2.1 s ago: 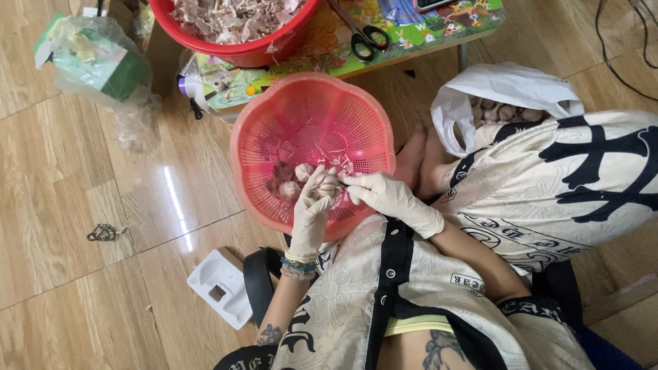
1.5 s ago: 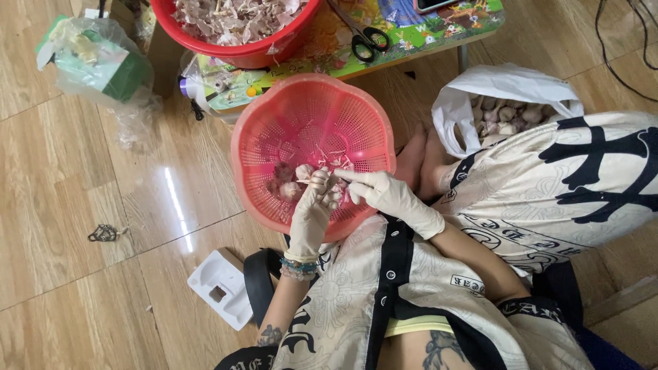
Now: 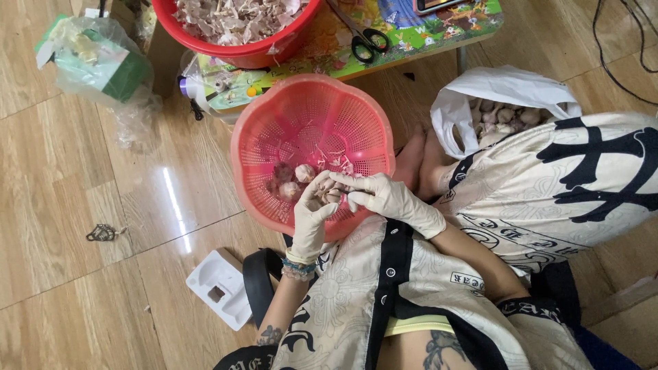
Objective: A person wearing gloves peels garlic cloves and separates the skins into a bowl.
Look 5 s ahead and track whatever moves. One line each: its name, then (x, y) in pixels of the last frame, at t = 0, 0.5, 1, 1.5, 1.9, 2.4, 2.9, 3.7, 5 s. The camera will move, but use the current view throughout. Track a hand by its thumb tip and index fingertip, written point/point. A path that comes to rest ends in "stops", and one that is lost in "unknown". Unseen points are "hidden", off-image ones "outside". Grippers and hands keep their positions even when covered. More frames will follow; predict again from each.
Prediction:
right hand: (349, 196)/(332, 177) (348, 194)/(331, 176) (348, 194)/(331, 175) (349, 194)/(333, 179) (349, 191)/(335, 177) (354, 182)/(339, 169) (350, 195)/(332, 167) (350, 190)/(333, 174) (350, 190)/(332, 177)

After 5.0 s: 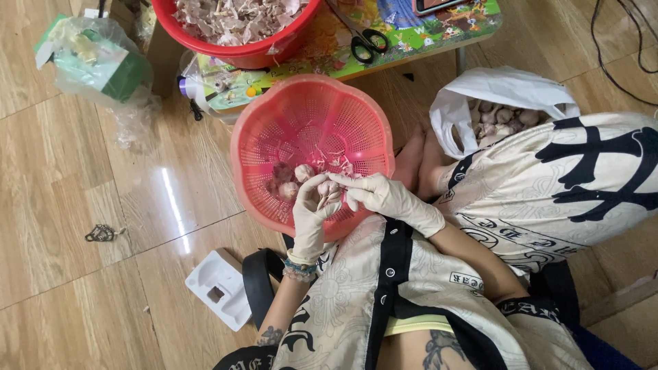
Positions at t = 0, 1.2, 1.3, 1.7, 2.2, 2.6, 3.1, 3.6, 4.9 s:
right hand: (349, 190)/(331, 177) (347, 193)/(330, 181) (347, 194)/(331, 184) (347, 193)/(332, 183) (348, 186)/(330, 174) (350, 187)/(332, 175) (353, 185)/(336, 160) (354, 185)/(337, 172) (351, 191)/(332, 172)

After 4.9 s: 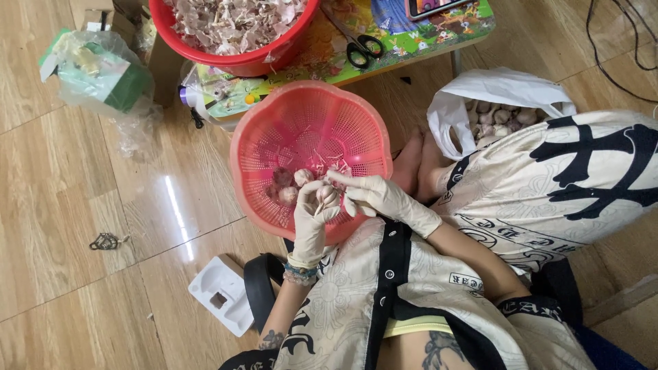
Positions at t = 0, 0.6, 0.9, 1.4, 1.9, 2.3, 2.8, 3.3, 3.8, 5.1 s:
small paring knife: (340, 187) (343, 183) (341, 190) (343, 180) (342, 189) (347, 176) (344, 180) (345, 188) (343, 195) (341, 181)
left hand: (342, 208)/(321, 184) (341, 209)/(320, 185) (344, 209)/(323, 185) (342, 209)/(321, 184) (344, 210)/(324, 185) (340, 209)/(324, 181) (336, 205)/(318, 172) (337, 204)/(317, 171) (339, 203)/(320, 176) (336, 201)/(315, 172)
right hand: (348, 193)/(329, 174) (349, 190)/(331, 172) (347, 194)/(329, 181) (351, 183)/(336, 170) (348, 193)/(330, 179) (355, 177)/(341, 164) (352, 186)/(336, 166) (350, 196)/(333, 177) (349, 201)/(334, 179) (347, 187)/(335, 173)

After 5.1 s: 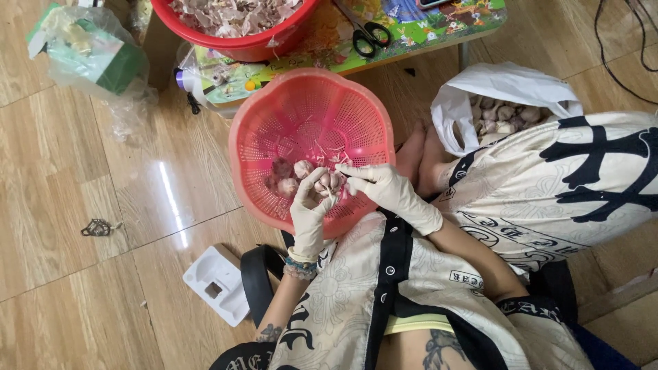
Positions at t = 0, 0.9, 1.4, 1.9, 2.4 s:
small paring knife: (344, 175) (353, 170) (345, 189) (341, 186) (346, 173)
right hand: (350, 180)/(339, 167) (357, 176)/(345, 152) (346, 195)/(330, 171) (345, 190)/(330, 175) (351, 179)/(341, 163)

